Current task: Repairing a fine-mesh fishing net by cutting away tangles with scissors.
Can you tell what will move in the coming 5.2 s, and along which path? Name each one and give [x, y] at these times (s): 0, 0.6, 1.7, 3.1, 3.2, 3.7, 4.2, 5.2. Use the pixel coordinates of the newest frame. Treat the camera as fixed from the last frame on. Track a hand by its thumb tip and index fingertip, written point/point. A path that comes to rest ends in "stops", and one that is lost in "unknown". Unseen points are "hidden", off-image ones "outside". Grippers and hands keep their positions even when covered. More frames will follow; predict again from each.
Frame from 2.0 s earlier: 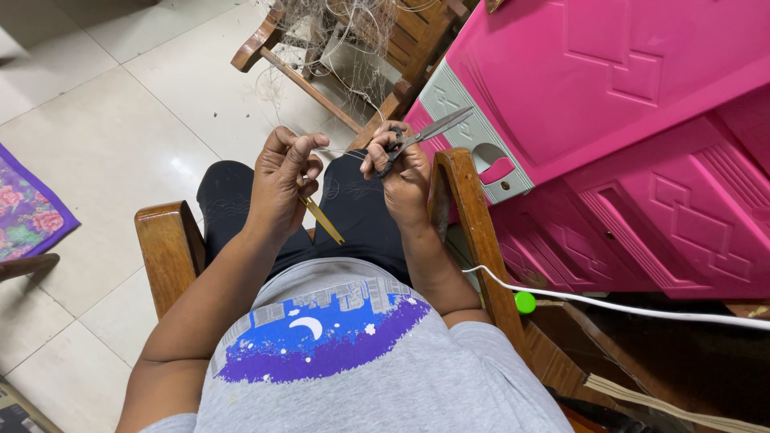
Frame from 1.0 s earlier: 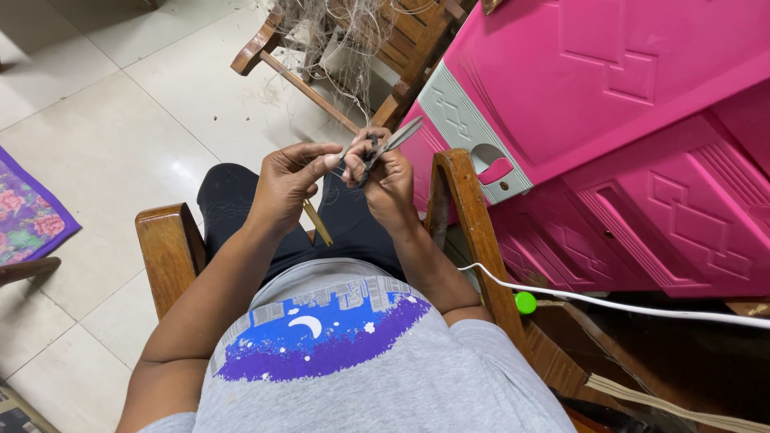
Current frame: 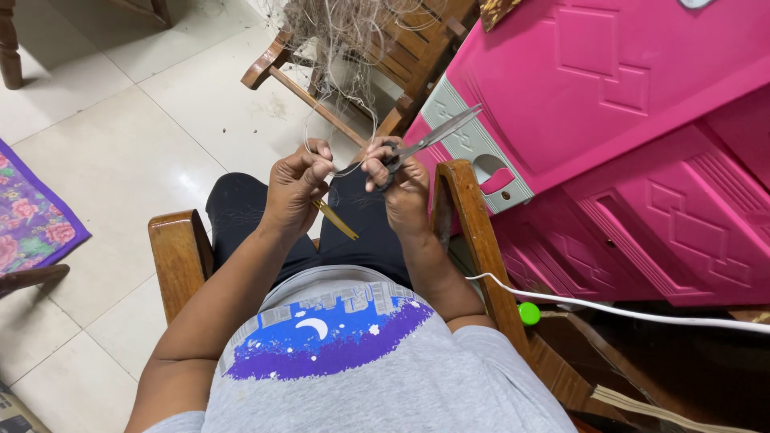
metal scissors with black handles: [421, 144] [404, 190] [391, 176] [381, 170] [380, 168] [363, 119] [360, 116] [361, 111]
yellow netting needle: [334, 218] [330, 215] [331, 202] hidden hidden hidden hidden [321, 217]
tangled fine-mesh fishing net: [343, 42] [345, 35] [342, 37] [333, 26] [335, 23] [341, 21] [337, 25] [347, 19]
left hand: [328, 161]/[330, 170] [334, 157]/[331, 165] [325, 135]/[319, 140] [311, 147]/[317, 148] [310, 149]/[317, 151] [318, 153]/[323, 154] [311, 151]/[317, 153] [295, 149]/[299, 163]
right hand: [369, 157]/[370, 160] [380, 223]/[386, 230] [391, 200]/[406, 202] [396, 197]/[403, 192] [394, 194]/[401, 193] [348, 159]/[359, 154] [343, 145]/[356, 157] [339, 150]/[346, 151]

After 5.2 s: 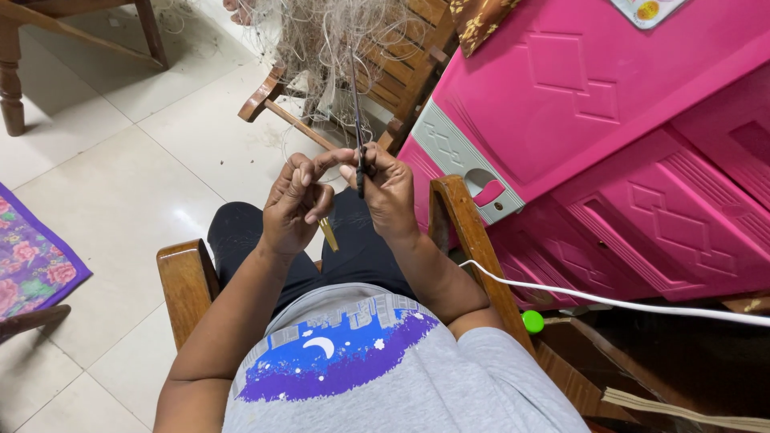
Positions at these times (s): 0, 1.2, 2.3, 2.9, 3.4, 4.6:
metal scissors with black handles: [359, 130] [368, 217] [362, 209] [411, 114] [377, 72] [408, 47]
tangled fine-mesh fishing net: [342, 51] [339, 57] [347, 45] [341, 29] [340, 25] [344, 1]
left hand: [300, 168]/[304, 181] [304, 164]/[309, 178] [299, 157]/[304, 170] [280, 153]/[286, 164] [280, 149]/[286, 158] [221, 106]/[264, 108]
right hand: [341, 167]/[347, 167] [373, 247]/[381, 266] [364, 238]/[380, 261] [369, 154]/[358, 157] [330, 114]/[330, 112] [333, 78]/[333, 81]

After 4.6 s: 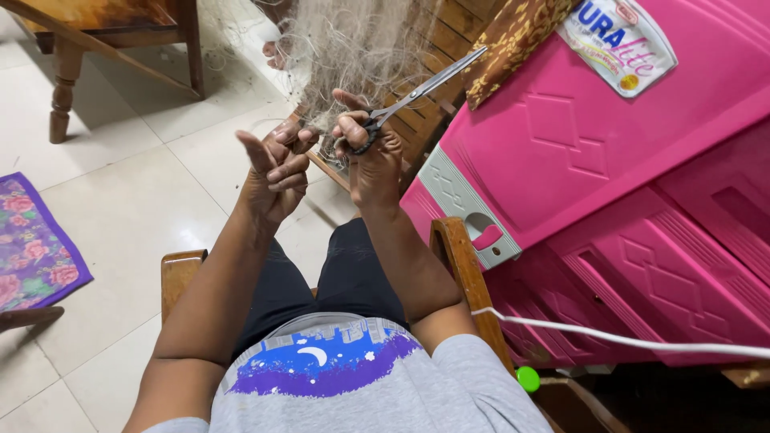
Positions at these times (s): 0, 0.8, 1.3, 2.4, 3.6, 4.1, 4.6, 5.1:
metal scissors with black handles: [409, 99] [370, 100] [359, 108] [368, 144] [376, 154] [375, 159] [361, 168] [378, 162]
tangled fine-mesh fishing net: [359, 58] [375, 44] [375, 42] [362, 45] [372, 45] [372, 46] [369, 55] [372, 44]
left hand: [242, 132]/[279, 138] [138, 140]/[276, 87] [137, 143]/[285, 102] [150, 155]/[287, 118] [144, 158]/[274, 113] [145, 159]/[250, 134] [153, 167]/[261, 141] [148, 168]/[280, 110]
right hand: [342, 118]/[342, 120] [325, 130]/[329, 131] [322, 134]/[324, 127] [324, 126]/[332, 109] [317, 132]/[321, 133] [318, 134]/[320, 132] [311, 134]/[315, 134] [320, 140]/[321, 143]

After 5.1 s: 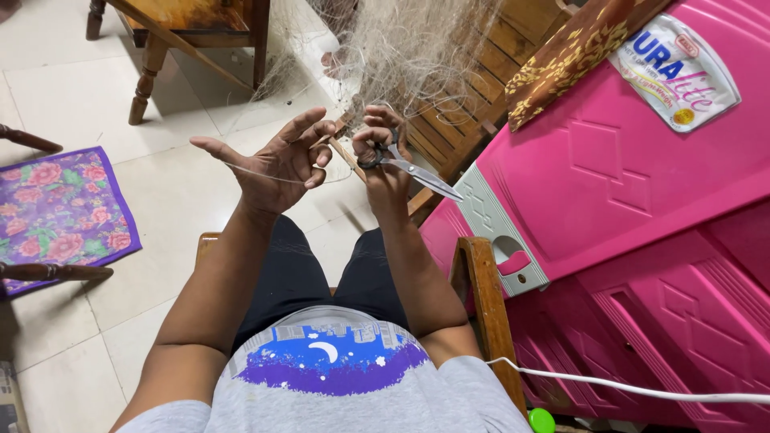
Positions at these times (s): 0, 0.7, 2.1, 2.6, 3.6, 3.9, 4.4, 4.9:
metal scissors with black handles: [407, 167] [350, 207] [341, 216] [352, 223] [403, 187] [428, 175] [448, 191] [446, 195]
tangled fine-mesh fishing net: [415, 54] [414, 41] [398, 56] [400, 67] [402, 64] [406, 82] [416, 94] [414, 96]
left hand: [198, 146]/[322, 108] [183, 144]/[305, 102] [137, 130]/[228, 73] [164, 128]/[244, 73] [235, 136]/[321, 106] [256, 145]/[346, 118] [288, 142]/[345, 132] [369, 163]/[377, 161]
right hand: [354, 140]/[355, 143] [341, 261]/[343, 230] [345, 259]/[353, 251] [349, 260]/[343, 243] [369, 191]/[380, 191] [377, 176]/[400, 180] [397, 183]/[420, 190] [395, 189]/[417, 195]

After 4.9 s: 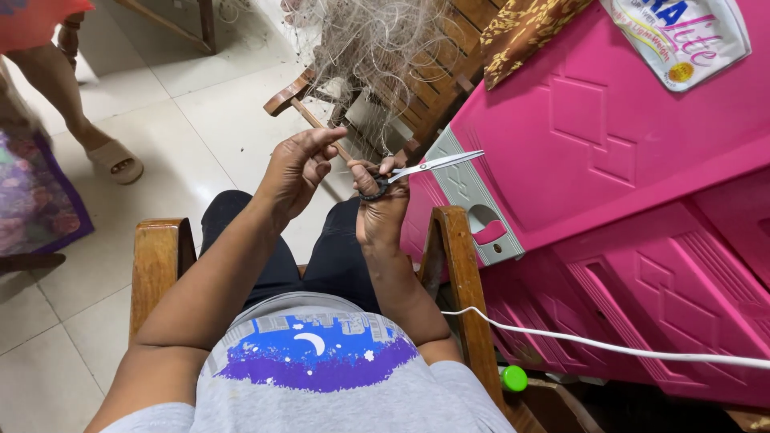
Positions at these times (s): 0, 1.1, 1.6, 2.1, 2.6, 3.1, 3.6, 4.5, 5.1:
metal scissors with black handles: [415, 170] [440, 181] [443, 179] [426, 179] [423, 207] [344, 234] [340, 237] [386, 225] [418, 170]
tangled fine-mesh fishing net: [373, 51] [378, 68] [386, 71] [378, 69] [370, 65] [364, 68] [359, 72] [371, 70] [376, 71]
left hand: [325, 134]/[337, 131] [342, 156]/[343, 160] [353, 190]/[360, 158] [341, 179]/[341, 173] [322, 165]/[322, 168] [323, 167]/[321, 169] [325, 172]/[323, 173] [317, 162]/[316, 163] [316, 160]/[318, 159]
right hand: [357, 165]/[383, 170] [388, 172]/[410, 180] [394, 170]/[414, 178] [379, 176]/[399, 180] [372, 229]/[393, 221] [329, 281]/[333, 270] [322, 271]/[327, 263] [341, 244]/[354, 239] [373, 174]/[390, 174]

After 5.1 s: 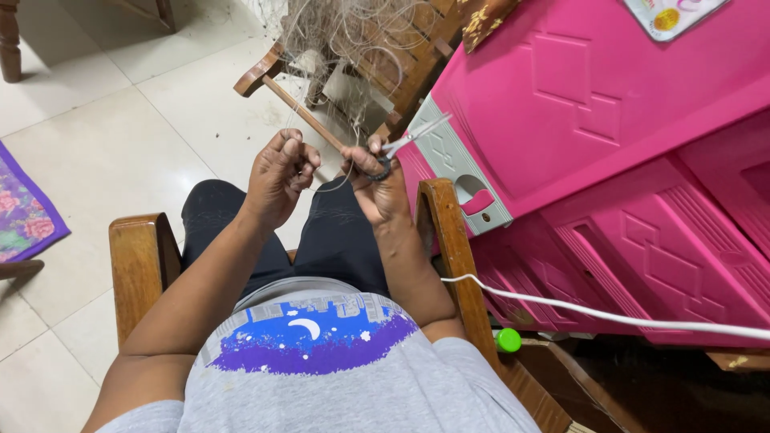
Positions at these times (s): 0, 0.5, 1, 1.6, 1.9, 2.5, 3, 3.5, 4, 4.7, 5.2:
metal scissors with black handles: [402, 143] [438, 165] [436, 153] [410, 163] [371, 206] [361, 207] [361, 202] [405, 186] [411, 151] [457, 182] [472, 186]
left hand: [294, 140]/[297, 139] [329, 130]/[347, 124] [317, 140]/[344, 148] [299, 134]/[338, 151] [300, 137]/[339, 154] [297, 140]/[339, 156] [300, 144]/[339, 158] [307, 144]/[341, 153] [321, 150]/[327, 155] [355, 119]/[355, 117] [345, 111]/[350, 111]
right hand: [356, 151]/[374, 149] [393, 162]/[411, 163] [390, 145]/[410, 149] [359, 178]/[379, 175] [342, 228]/[366, 210] [351, 224]/[367, 210] [352, 224]/[367, 209] [361, 203]/[372, 200] [359, 158]/[378, 160] [400, 176]/[423, 182] [417, 173]/[440, 180]

